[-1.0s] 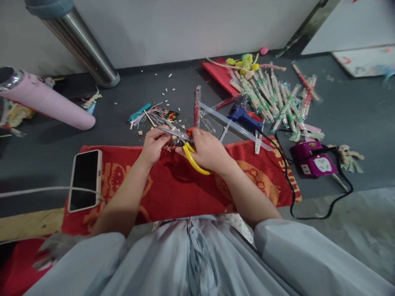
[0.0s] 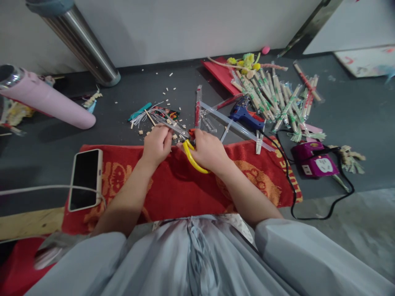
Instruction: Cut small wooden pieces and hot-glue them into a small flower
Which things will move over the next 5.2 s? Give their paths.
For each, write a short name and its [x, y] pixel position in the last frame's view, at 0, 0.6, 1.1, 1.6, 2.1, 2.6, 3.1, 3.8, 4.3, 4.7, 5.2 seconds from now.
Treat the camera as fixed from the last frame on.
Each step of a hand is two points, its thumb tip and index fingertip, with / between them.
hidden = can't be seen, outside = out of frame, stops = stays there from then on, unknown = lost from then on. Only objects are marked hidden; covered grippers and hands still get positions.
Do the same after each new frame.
left hand: [171, 131]/[173, 134] [173, 133]/[174, 140] [174, 132]/[171, 142] [173, 132]/[171, 142] [176, 133]/[172, 140] [176, 142]/[170, 140] [176, 132]/[170, 139] [176, 133]/[170, 138] [174, 133]/[168, 138] stops

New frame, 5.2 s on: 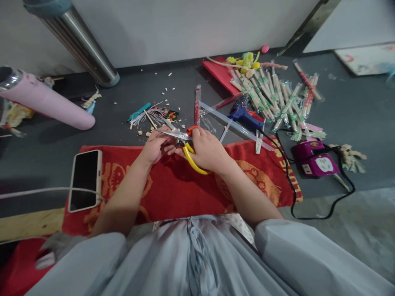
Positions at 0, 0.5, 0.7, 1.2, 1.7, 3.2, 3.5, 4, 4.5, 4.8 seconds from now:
left hand: [176, 133]/[165, 140] [173, 135]/[165, 140] [172, 134]/[164, 139] [172, 131]/[166, 138] [170, 133]/[172, 134] [168, 130]/[174, 139] [170, 131]/[173, 141] [172, 132]/[171, 141] [171, 131]/[171, 141] [173, 131]/[167, 140]

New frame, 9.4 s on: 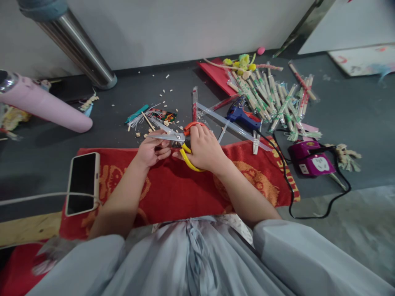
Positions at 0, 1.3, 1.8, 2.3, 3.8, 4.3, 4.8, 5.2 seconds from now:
small wooden piece: [164, 141] [167, 133] [168, 138] [168, 137] [168, 136] [167, 136] [163, 142] [162, 141]
left hand: [169, 139]/[161, 144] [169, 131]/[169, 140] [173, 134]/[169, 144] [173, 133]/[168, 141] [171, 133]/[167, 142] [171, 132]/[167, 141] [172, 141]/[163, 146] [171, 137]/[161, 145]

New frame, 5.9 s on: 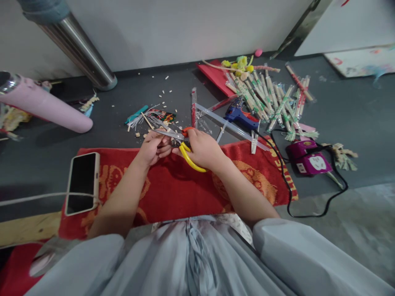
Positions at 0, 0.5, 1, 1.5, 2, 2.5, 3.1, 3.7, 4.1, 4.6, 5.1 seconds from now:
scissors with yellow and red handles: [183, 140] [183, 140] [183, 138] [182, 138] [181, 137] [181, 137] [183, 140] [180, 138] [183, 138] [183, 136] [189, 133]
small wooden piece: [163, 138] [166, 140] [169, 132] [169, 134] [168, 135] [168, 137] [169, 138] [170, 134] [166, 131] [162, 127] [160, 125]
left hand: [172, 133]/[163, 142] [174, 136]/[164, 143] [172, 130]/[171, 138] [168, 132]/[169, 140] [167, 132]/[169, 139] [170, 133]/[167, 143] [173, 136]/[165, 144] [173, 134]/[167, 144] [169, 130]/[165, 141] [165, 124]/[166, 130] [162, 122]/[168, 126]
right hand: [170, 150]/[184, 136] [170, 150]/[187, 138] [173, 143]/[187, 136] [171, 143]/[187, 137] [171, 142]/[186, 136] [170, 147]/[186, 134] [173, 146]/[186, 138] [173, 142]/[187, 142] [172, 140]/[191, 142] [174, 140]/[192, 141] [180, 136]/[197, 135]

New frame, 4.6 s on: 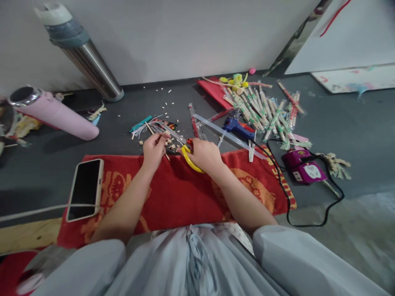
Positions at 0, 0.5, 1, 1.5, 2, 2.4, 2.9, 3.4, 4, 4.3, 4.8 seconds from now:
scissors with yellow and red handles: [185, 145] [191, 142] [192, 141] [195, 140] [188, 143] [188, 140] [185, 140] [182, 142] stops
left hand: [168, 133]/[168, 139] [166, 131]/[170, 135] [167, 140]/[167, 139] [161, 135]/[162, 135] [164, 141]/[167, 142] [160, 139]/[164, 130] [159, 141]/[160, 128] [149, 111]/[149, 107] [154, 91]/[155, 90] [157, 89]/[158, 89] [157, 88]/[157, 91]
right hand: [176, 148]/[193, 149] [182, 145]/[198, 144] [185, 143]/[200, 142] [186, 144]/[201, 139] [181, 146]/[193, 140] [183, 144]/[193, 137] [181, 145]/[189, 137] [179, 145]/[187, 138] stops

